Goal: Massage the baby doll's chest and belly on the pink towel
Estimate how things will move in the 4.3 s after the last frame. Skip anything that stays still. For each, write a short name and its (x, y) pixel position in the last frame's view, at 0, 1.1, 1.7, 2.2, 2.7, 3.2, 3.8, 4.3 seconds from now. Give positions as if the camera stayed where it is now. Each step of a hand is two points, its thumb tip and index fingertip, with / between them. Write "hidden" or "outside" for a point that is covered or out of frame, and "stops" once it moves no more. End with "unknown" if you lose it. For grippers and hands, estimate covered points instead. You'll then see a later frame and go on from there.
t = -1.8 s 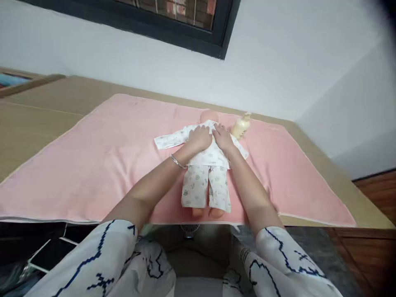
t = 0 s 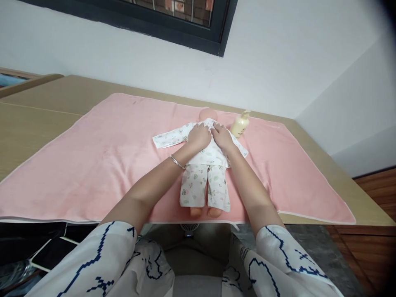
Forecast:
right hand: (213, 128)/(209, 127) (211, 131)/(209, 136) (214, 130)/(210, 130) (214, 130)/(209, 127) (210, 131)/(207, 134) (210, 133)/(208, 135) (211, 131)/(209, 133) (213, 129)/(213, 123)

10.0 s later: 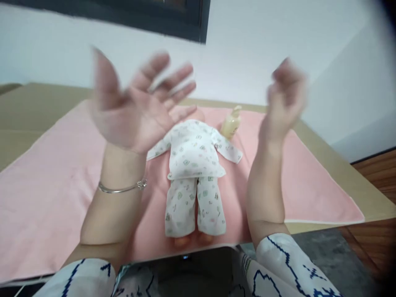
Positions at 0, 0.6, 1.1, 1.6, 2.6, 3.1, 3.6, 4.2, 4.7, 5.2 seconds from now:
left hand: (106, 53)/(167, 70) (207, 100)/(224, 105) (197, 112)/(219, 107) (182, 123)/(176, 98) (199, 157)/(206, 119) (187, 184)/(167, 118) unknown
right hand: (269, 90)/(273, 68) (231, 118)/(225, 105) (201, 115)/(199, 101) (170, 152)/(166, 117) (211, 140)/(199, 100) unknown

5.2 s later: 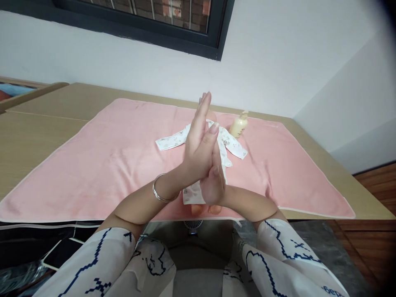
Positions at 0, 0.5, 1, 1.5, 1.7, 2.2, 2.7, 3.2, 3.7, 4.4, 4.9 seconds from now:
left hand: (216, 124)/(218, 90) (199, 109)/(201, 105) (205, 131)/(207, 126) (208, 129)/(211, 125) (203, 131)/(203, 126) (203, 133)/(202, 128) (203, 134)/(202, 128) (202, 135)/(202, 128) (199, 135)/(200, 126) (201, 132)/(198, 123) (206, 128)/(200, 121)

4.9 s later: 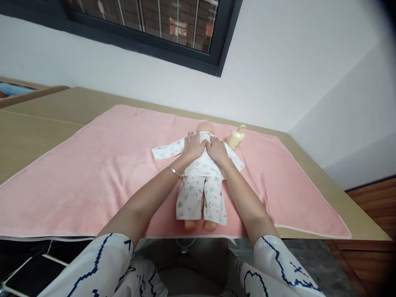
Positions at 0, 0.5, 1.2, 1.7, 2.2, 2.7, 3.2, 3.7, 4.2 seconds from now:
right hand: (207, 142)/(208, 139) (208, 143)/(207, 143) (209, 144)/(207, 147) (210, 142)/(210, 137) (209, 145)/(206, 147) (210, 144)/(207, 146) (210, 142)/(210, 137) (208, 145)/(208, 143) (209, 145)/(206, 146)

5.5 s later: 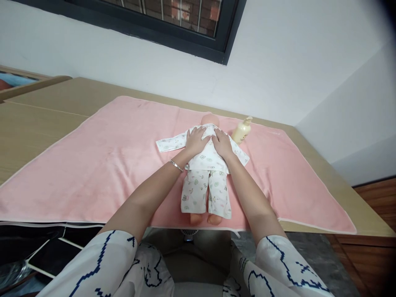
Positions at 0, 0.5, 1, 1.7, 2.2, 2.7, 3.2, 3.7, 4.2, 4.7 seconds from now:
left hand: (209, 136)/(207, 128) (209, 136)/(207, 128) (209, 137)/(208, 134) (207, 136)/(206, 137) (205, 134)/(205, 128) (207, 136)/(207, 129) (202, 134)/(204, 131) (202, 135)/(203, 131) (207, 138)/(211, 132) (231, 121)/(234, 119)
right hand: (213, 135)/(213, 129) (213, 135)/(213, 129) (213, 136)/(216, 130) (213, 138)/(213, 130) (211, 138)/(210, 135) (212, 138)/(214, 132) (214, 134)/(214, 123) (209, 138)/(209, 129) (213, 136)/(210, 127) (247, 124)/(255, 110)

